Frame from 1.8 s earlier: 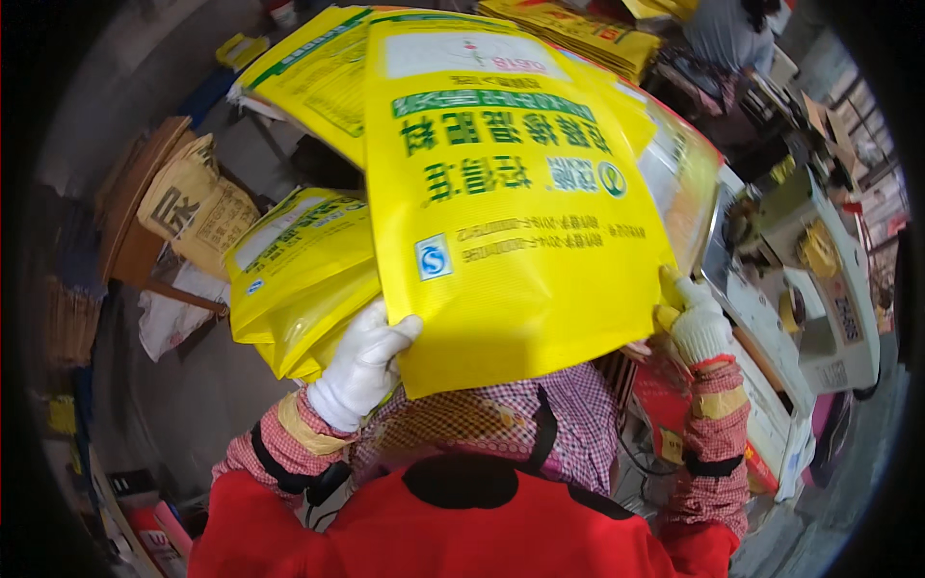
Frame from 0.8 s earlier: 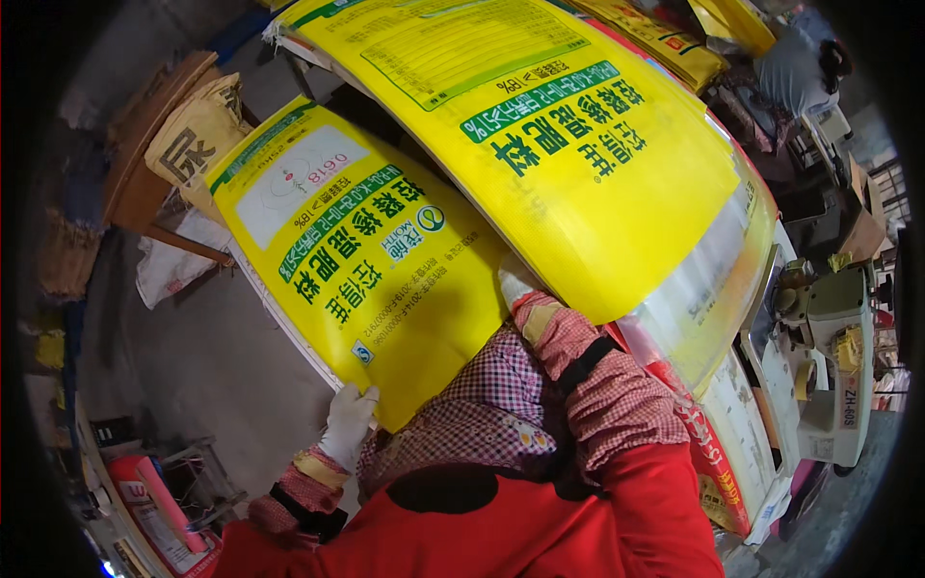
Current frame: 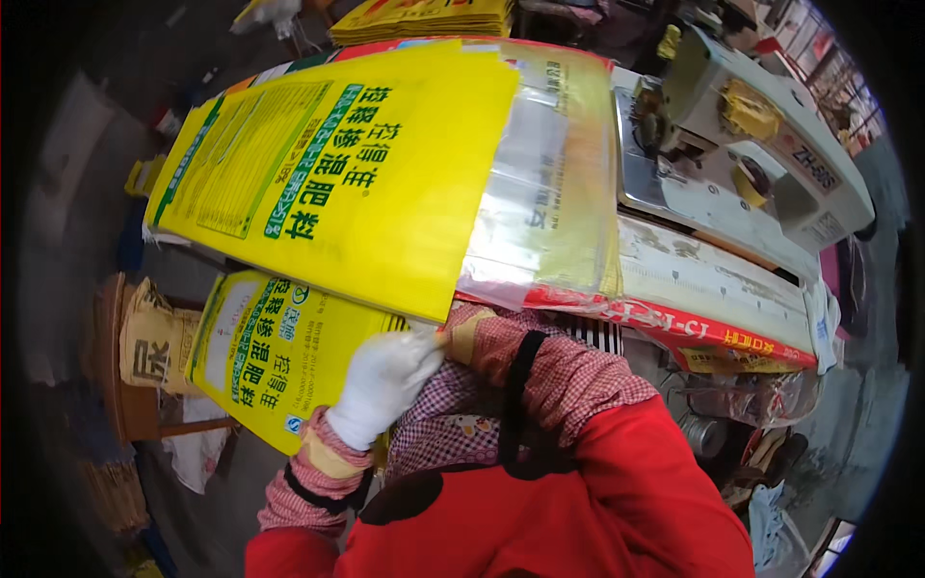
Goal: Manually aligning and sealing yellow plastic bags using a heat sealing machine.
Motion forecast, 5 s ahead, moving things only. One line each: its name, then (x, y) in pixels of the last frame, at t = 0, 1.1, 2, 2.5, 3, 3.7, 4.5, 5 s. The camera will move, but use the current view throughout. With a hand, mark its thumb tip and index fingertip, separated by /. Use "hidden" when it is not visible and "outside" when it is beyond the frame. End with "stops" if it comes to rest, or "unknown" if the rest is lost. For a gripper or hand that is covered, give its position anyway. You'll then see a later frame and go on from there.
yellow printed plastic bag with clear liner: (332, 171) (337, 164) (322, 168) (338, 225) (334, 195) (394, 173) (394, 189) (458, 269)
left hand: (440, 356)/(440, 345) (475, 227)/(458, 222) (338, 301)/(321, 303) (540, 77)/(574, 40) (469, 32)/(468, 27) outside outside (594, 99)/(598, 97)
right hand: (403, 306)/(400, 295) (486, 204)/(493, 222) (480, 86)/(469, 107) (383, 133)/(398, 112) (445, 144)/(423, 158) (512, 280)/(508, 260) (551, 229)/(561, 221) (635, 297)/(627, 282)

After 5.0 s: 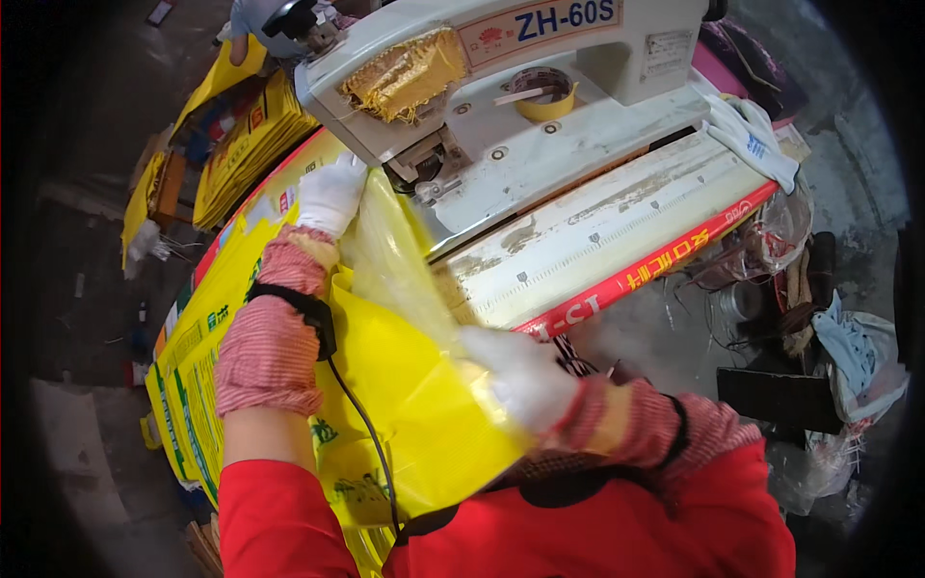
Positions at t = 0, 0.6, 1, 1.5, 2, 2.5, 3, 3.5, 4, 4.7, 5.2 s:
yellow printed plastic bag with clear liner: (379, 390) (386, 385) (380, 382) (317, 271) (313, 244) (323, 223) (322, 257) (339, 258) (354, 202) (338, 249) (299, 243)
left hand: (351, 177)/(354, 169) (374, 174)/(382, 166) (380, 208)/(387, 198) (308, 125)/(312, 110) (485, 300)/(459, 291) (415, 309)/(383, 296) (416, 459)/(391, 440) (458, 452)/(425, 426) (345, 367)/(314, 330) (450, 457)/(427, 445) (443, 411)/(453, 401)
right hand: (459, 370)/(451, 355) (516, 359)/(512, 327) (527, 401)/(524, 361) (440, 269)/(445, 261) (407, 233)/(402, 223) (404, 234)/(399, 221) (400, 270)/(401, 260) (422, 226)/(429, 220) (405, 343)/(399, 329) (443, 288)/(412, 294) (379, 242)/(357, 240)

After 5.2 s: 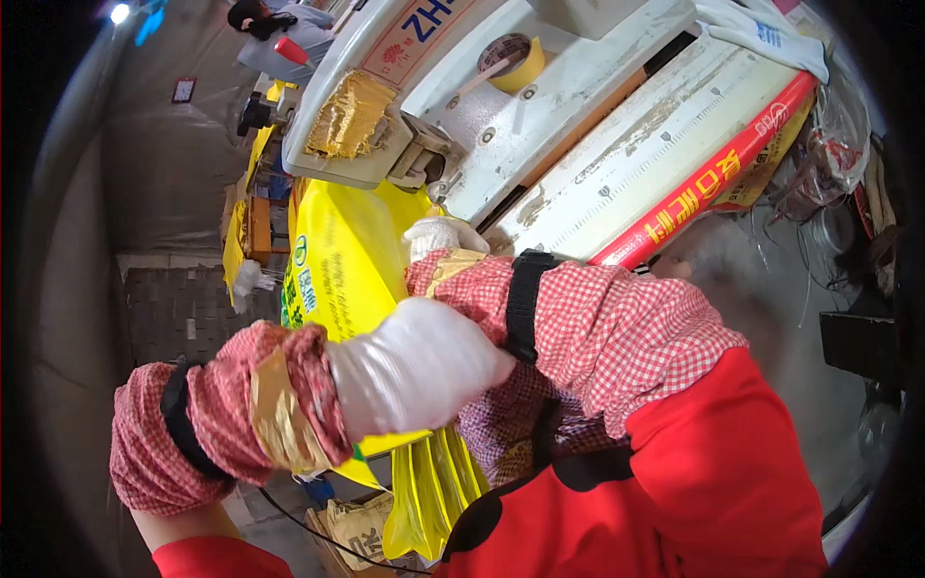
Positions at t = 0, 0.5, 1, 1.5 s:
yellow printed plastic bag with clear liner: (347, 253) (376, 238) (323, 246) (297, 277)
left hand: (461, 381)/(475, 372) (387, 328)/(389, 318) (446, 270)/(445, 266) (358, 357)/(354, 350)
right hand: (435, 232)/(417, 235) (447, 249)/(463, 245) (453, 224)/(450, 210) (438, 257)/(420, 220)

